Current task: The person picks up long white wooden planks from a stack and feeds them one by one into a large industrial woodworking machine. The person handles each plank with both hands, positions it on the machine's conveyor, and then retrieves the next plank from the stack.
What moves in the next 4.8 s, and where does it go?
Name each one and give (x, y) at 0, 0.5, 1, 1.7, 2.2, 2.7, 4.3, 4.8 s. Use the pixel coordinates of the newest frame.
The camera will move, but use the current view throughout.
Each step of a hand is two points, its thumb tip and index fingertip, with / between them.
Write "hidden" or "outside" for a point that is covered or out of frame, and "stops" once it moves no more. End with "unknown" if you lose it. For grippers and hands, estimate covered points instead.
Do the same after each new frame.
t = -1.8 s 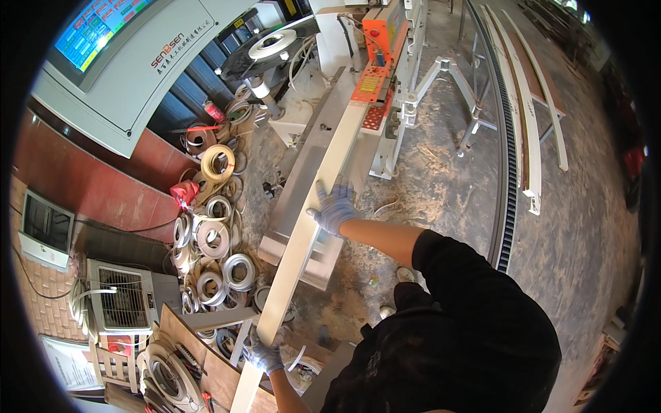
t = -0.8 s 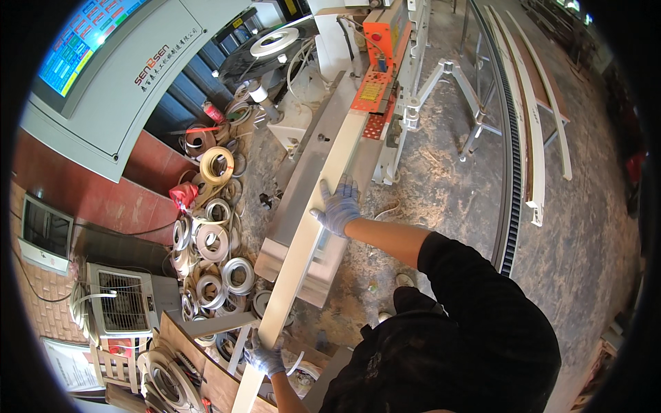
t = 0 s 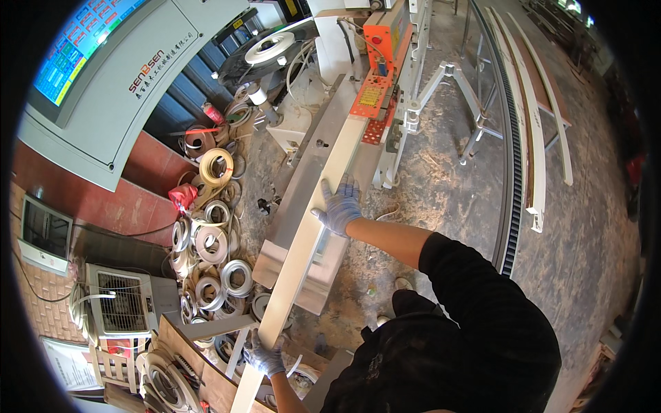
long white wooden plank: (311, 229) (315, 217) (313, 197) (305, 170) stops
long white wooden plank: (534, 118) (534, 118) (534, 118) (534, 118) (540, 118) (562, 129) (479, 354) outside
left hand: (283, 338)/(255, 330) (288, 329)/(259, 319) (302, 281)/(269, 273) (417, 322)/(415, 307) (436, 330)/(423, 322) (451, 304)/(443, 295) outside outside

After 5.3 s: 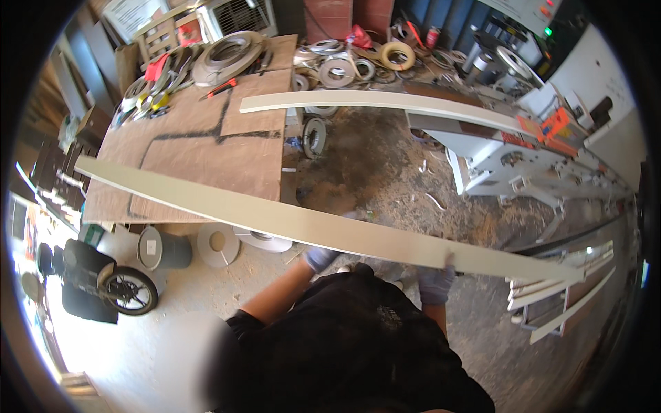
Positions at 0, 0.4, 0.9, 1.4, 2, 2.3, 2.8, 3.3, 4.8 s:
long white wooden plank: (330, 231) (355, 241) (355, 222) (336, 179) (353, 170) (364, 167) (398, 112) (412, 113) (378, 109)
left hand: (322, 205)/(342, 200) (342, 250)/(353, 235) (229, 195)/(248, 195) (278, 188)/(265, 173) (272, 191)/(260, 176) (268, 191)/(256, 179) (313, 153)/(300, 131) (371, 136)/(378, 111) (384, 126)/(388, 104)
right hand: (452, 256)/(441, 242) (407, 249)/(398, 233) (531, 253)/(520, 240) (415, 184)/(400, 183) (430, 184)/(419, 184) (433, 188)/(427, 191) (417, 135)/(409, 140) (454, 127)/(458, 137) (447, 127)/(461, 128)

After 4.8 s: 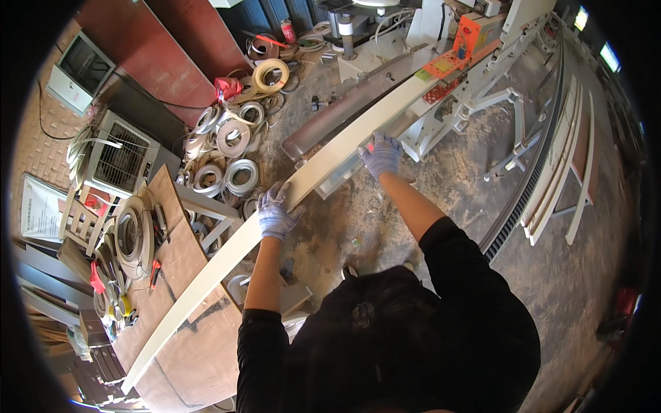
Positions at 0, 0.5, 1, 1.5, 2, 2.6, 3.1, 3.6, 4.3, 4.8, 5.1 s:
long white wooden plank: (281, 202) (271, 213) (264, 219) (263, 227) (263, 224) (280, 201) (299, 177) (314, 164) (330, 156) (338, 148) (344, 140)
left hand: (301, 209)/(287, 184) (245, 265)/(222, 242) (248, 260)/(226, 237) (251, 262)/(231, 240) (252, 259)/(230, 238) (251, 253)/(231, 229) (258, 237)/(237, 214) (260, 241)/(238, 219) (263, 235)/(241, 213) (263, 233)/(242, 208) (267, 230)/(245, 208)
right hand: (361, 148)/(375, 134) (347, 154)/(373, 137) (352, 149)/(380, 132) (332, 146)/(343, 130) (285, 195)/(281, 179) (347, 158)/(370, 136) (350, 141)/(376, 130) (351, 141)/(377, 129) unknown

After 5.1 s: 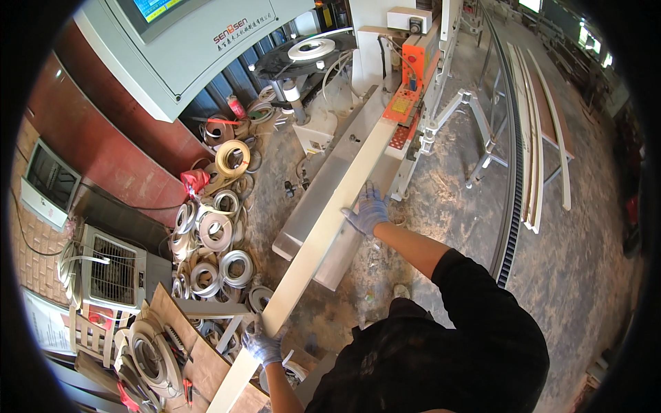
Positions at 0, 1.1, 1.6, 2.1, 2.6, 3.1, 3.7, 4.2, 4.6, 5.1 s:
long white wooden plank: (330, 221) (329, 218) (328, 223) (331, 218) (334, 214) (336, 208) (341, 203) (354, 185) (342, 197) (342, 193)
left hand: (286, 330)/(257, 315) (292, 309)/(278, 295) (285, 322)/(270, 311) (281, 329)/(267, 318) (277, 334)/(264, 323) (276, 338)/(264, 324) (275, 336)/(264, 323) (279, 329)/(268, 315) (282, 314)/(276, 300) (290, 294)/(281, 284)
right hand: (343, 210)/(365, 184) (328, 251)/(346, 215) unknown

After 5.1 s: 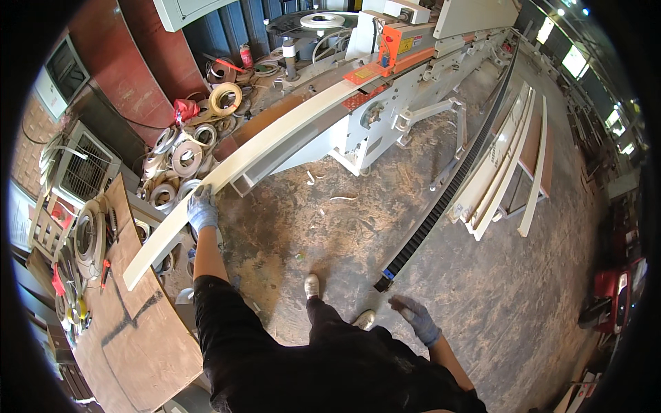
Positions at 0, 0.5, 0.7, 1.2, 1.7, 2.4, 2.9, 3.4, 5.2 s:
long white wooden plank: (284, 126) (307, 112) (314, 108) (319, 103) (313, 106) (315, 104) (325, 98) (332, 92) hidden
long white wooden plank: (517, 160) (517, 160) (517, 160) (517, 160) (517, 160) (517, 160) (517, 160) (517, 160) (476, 183)
left hand: (212, 197)/(208, 187) (246, 165)/(239, 156) (260, 154)/(252, 147) (293, 131)/(286, 125) (259, 156)/(254, 148) (300, 126)/(295, 122) (317, 111)/(311, 113) (341, 98)/(331, 98) (432, 248)/(432, 236)
right hand: (401, 311)/(394, 296) (432, 325)/(425, 318) (436, 316)/(429, 311) (445, 274)/(433, 273) (451, 270)/(440, 273) (459, 243)/(446, 248) (485, 209)/(471, 214) (484, 190)/(467, 196) (457, 231)/(443, 228)

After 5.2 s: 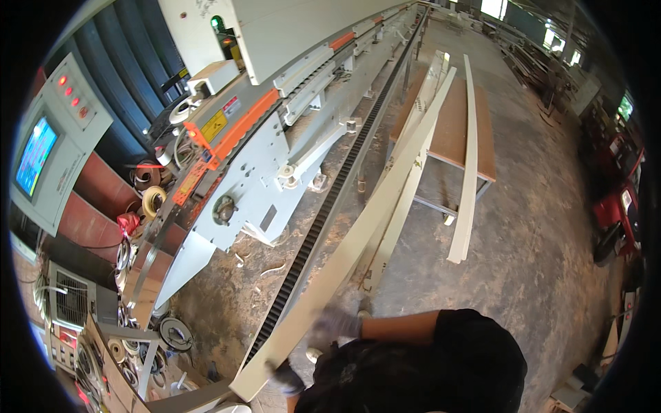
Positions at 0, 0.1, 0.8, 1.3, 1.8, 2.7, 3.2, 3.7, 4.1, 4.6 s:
long white wooden plank: (364, 232) (357, 239) (297, 328) (235, 375) (195, 340) (164, 359) (155, 347) (154, 325) (159, 307) (152, 306)
left hand: (270, 360)/(278, 342) (250, 375)/(255, 358) outside outside (138, 396)/(130, 393) (147, 396)/(133, 388) (138, 389)/(127, 382) (137, 372)/(125, 365) (135, 364)/(124, 356) (135, 361)/(123, 353)
right hand: (308, 329)/(302, 323) (316, 305)/(309, 297) (328, 299)/(310, 300) (310, 248)/(297, 248) (179, 335)/(181, 340) (161, 344)/(163, 341) (151, 327)/(154, 313) (146, 311)/(150, 291) (148, 303)/(153, 281) unknown

